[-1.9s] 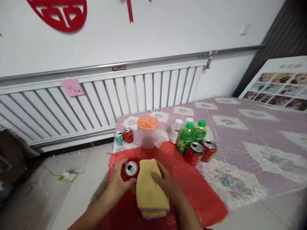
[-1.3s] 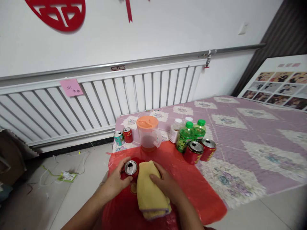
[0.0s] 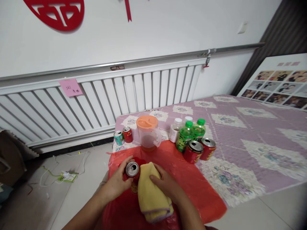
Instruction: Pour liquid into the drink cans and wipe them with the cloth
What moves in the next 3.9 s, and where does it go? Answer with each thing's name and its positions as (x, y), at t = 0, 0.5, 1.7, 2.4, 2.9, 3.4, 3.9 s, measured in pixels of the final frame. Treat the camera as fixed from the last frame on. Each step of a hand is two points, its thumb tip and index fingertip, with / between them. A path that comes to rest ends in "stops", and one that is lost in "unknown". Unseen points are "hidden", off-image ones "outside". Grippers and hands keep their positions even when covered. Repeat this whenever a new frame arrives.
yellow cloth: (153, 192) (152, 189) stops
right hand: (149, 175)/(148, 163) (150, 173)/(149, 159) (150, 173)/(150, 161) (151, 169)/(150, 159) stops

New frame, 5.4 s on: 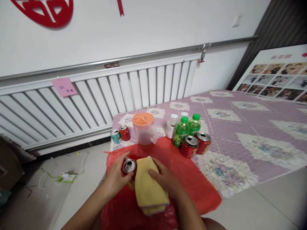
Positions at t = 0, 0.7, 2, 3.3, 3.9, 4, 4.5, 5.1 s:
yellow cloth: (150, 186) (150, 185) (150, 186) (154, 203) (155, 194) (156, 192) (150, 177) (153, 182)
left hand: (131, 172)/(130, 153) (131, 172)/(130, 153) (132, 173)/(129, 154) (129, 176)/(132, 156) (127, 177)/(132, 155) (126, 177)/(132, 155) (126, 177)/(133, 155) (131, 174)/(129, 153)
right hand: (148, 169)/(147, 157) (148, 170)/(147, 157) (149, 169)/(147, 157) (147, 185)/(140, 173) (151, 173)/(145, 163) (152, 171)/(146, 162) (150, 161)/(147, 155) (151, 165)/(147, 158)

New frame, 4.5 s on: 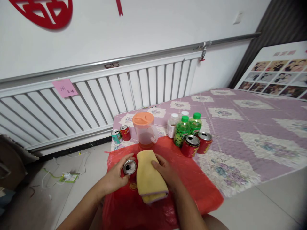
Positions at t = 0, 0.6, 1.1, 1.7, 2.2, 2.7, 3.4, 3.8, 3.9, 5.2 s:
yellow cloth: (151, 177) (153, 182) (154, 187) (153, 184) (152, 186) (152, 186) (152, 185) (149, 183) (151, 185) (178, 185)
left hand: (127, 177)/(133, 154) (132, 173)/(129, 153) (129, 176)/(131, 154) (132, 177)/(130, 153) (128, 175)/(130, 153) (129, 173)/(130, 153) (128, 177)/(131, 154) (131, 178)/(130, 154) (131, 178)/(130, 154) (130, 173)/(126, 150)
right hand: (151, 160)/(148, 155) (151, 165)/(148, 157) (149, 170)/(147, 161) (149, 167)/(147, 159) (148, 169)/(146, 161) (146, 170)/(145, 161) (148, 169)/(146, 159) (148, 167)/(145, 158) (148, 168)/(145, 159) (176, 167)/(173, 159)

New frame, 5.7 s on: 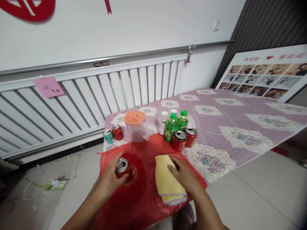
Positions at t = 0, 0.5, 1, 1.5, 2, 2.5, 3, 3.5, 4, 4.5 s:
red drink can: (124, 170) (125, 170) (125, 170) (126, 169) (126, 170) (127, 169) (126, 172) (122, 181) (130, 184) (197, 171)
left hand: (125, 172)/(122, 153) (125, 173)/(122, 153) (126, 173)/(122, 153) (126, 174)/(121, 153) (105, 178)/(103, 162) (103, 185)/(103, 171) (112, 187)/(113, 169) (118, 194)/(120, 171) (128, 195)/(124, 171) (166, 224)/(169, 201)
right hand: (169, 164)/(168, 156) (173, 165)/(177, 160) (156, 176)/(157, 160) (150, 173)/(153, 158) (121, 182)/(132, 157) (120, 177)/(131, 155) (118, 175)/(130, 155) (108, 198)/(121, 164) (118, 199)/(130, 170) (186, 176)/(195, 165)

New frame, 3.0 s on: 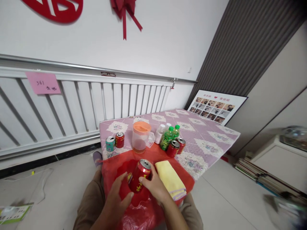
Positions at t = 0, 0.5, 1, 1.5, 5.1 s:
red drink can: (141, 176) (140, 184) (149, 186) (195, 171) (192, 154)
left hand: (128, 192)/(125, 174) (133, 198)/(131, 177) (145, 196)/(137, 176) (171, 219)/(173, 198) (172, 211)/(172, 190)
right hand: (139, 178)/(143, 161) (140, 196)/(141, 168) (143, 198)/(147, 173) (187, 174)/(191, 166) (172, 175)/(170, 173)

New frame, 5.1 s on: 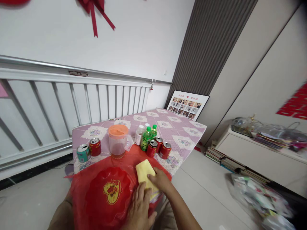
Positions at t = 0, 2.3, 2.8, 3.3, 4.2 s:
yellow cloth: (147, 179) (147, 202) (149, 204) (150, 194) (150, 208)
right hand: (149, 175)/(148, 173) (148, 215)/(143, 202) (155, 203)/(153, 206) (153, 207)/(151, 189) (156, 211)/(149, 190)

